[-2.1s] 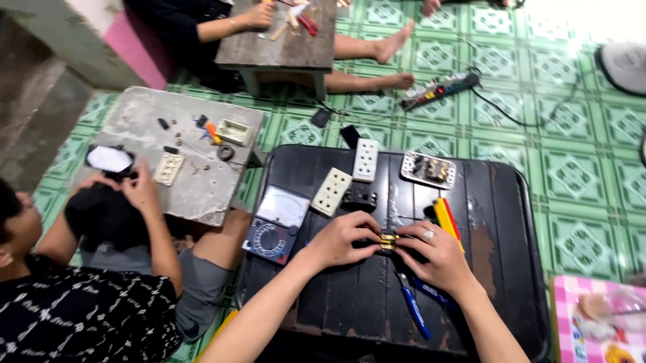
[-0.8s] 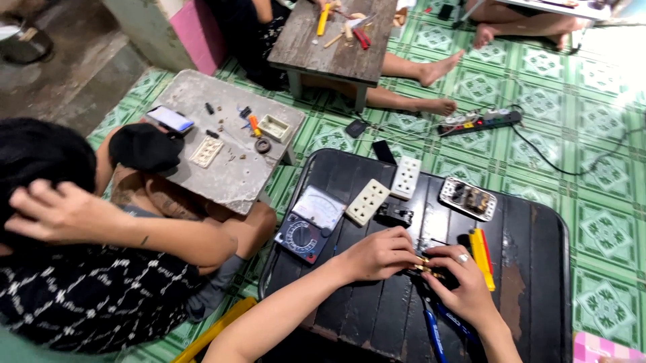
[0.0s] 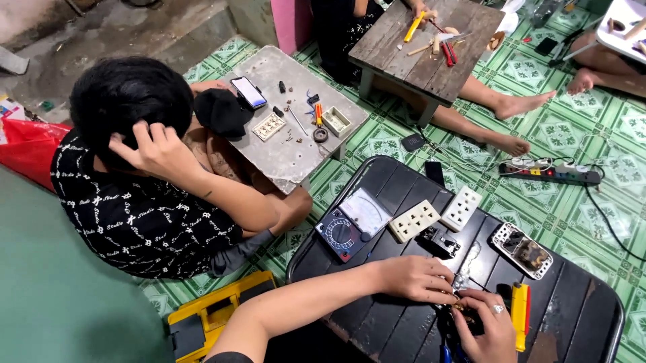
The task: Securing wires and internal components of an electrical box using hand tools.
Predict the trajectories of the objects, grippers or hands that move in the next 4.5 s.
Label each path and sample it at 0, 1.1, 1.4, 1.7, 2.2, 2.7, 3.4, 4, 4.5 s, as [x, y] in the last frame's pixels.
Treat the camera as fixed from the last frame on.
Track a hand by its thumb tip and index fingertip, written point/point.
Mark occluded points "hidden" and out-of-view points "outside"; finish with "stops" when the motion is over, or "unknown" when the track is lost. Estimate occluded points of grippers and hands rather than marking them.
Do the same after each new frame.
left hand: [448, 291]/[456, 299] [452, 300]/[449, 298] [452, 305]/[441, 299] [453, 300]/[451, 297] [457, 302]/[445, 299] [457, 303]/[449, 299] [455, 288]/[452, 295] [447, 300]/[450, 294] [445, 297]/[453, 296]

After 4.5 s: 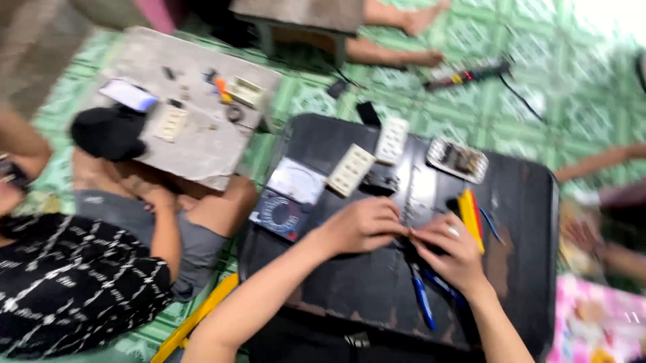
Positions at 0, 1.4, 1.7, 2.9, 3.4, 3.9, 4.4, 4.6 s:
left hand: [399, 234]/[406, 231] [394, 248]/[393, 241] [398, 253]/[399, 243] [393, 243]/[402, 236] [395, 248]/[405, 238] [396, 241]/[403, 233] stops
right hand: [412, 237]/[411, 232] [412, 248]/[409, 244] [421, 260]/[416, 247] unknown

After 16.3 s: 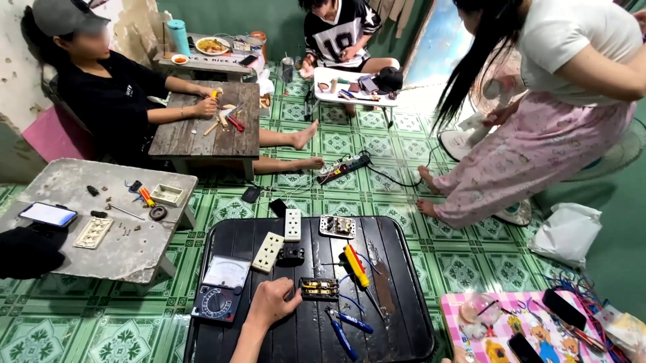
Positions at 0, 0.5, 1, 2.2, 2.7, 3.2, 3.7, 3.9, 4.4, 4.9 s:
left hand: [298, 288]/[282, 298] [302, 291]/[287, 295] [303, 283]/[301, 280] [298, 288]/[299, 283] [297, 285]/[300, 282] [297, 286]/[299, 281] [305, 287]/[309, 283] [306, 291]/[305, 288] [306, 292]/[303, 289] [302, 293]/[302, 296]

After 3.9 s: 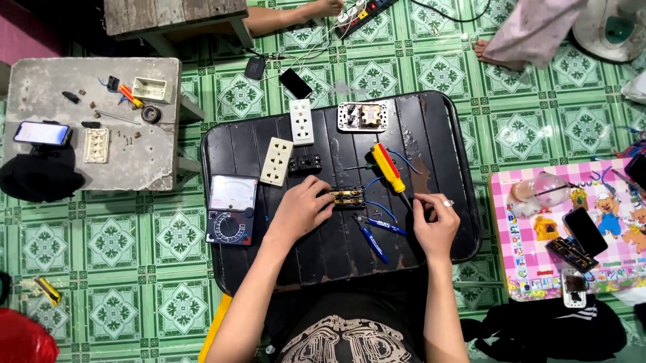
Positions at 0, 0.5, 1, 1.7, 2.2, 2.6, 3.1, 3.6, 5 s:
yellow and red screwdriver: [396, 180] [396, 180] [396, 180] [405, 176] [429, 181] [426, 181] [427, 181] [431, 180] [432, 183]
left hand: [331, 203]/[330, 201] [332, 202]/[329, 198] [328, 200]/[328, 203] [322, 213]/[319, 187] [320, 212]/[317, 189] [321, 212]/[318, 189] [323, 214]/[318, 194] [380, 219]/[380, 203] [386, 212]/[385, 195]
right hand: [417, 200]/[416, 196] [418, 200]/[416, 195] [416, 200]/[416, 197] [403, 188]/[409, 173] [424, 188]/[443, 170] [421, 189]/[441, 168] [422, 188]/[441, 168] [430, 186]/[444, 169] [429, 188]/[446, 171]

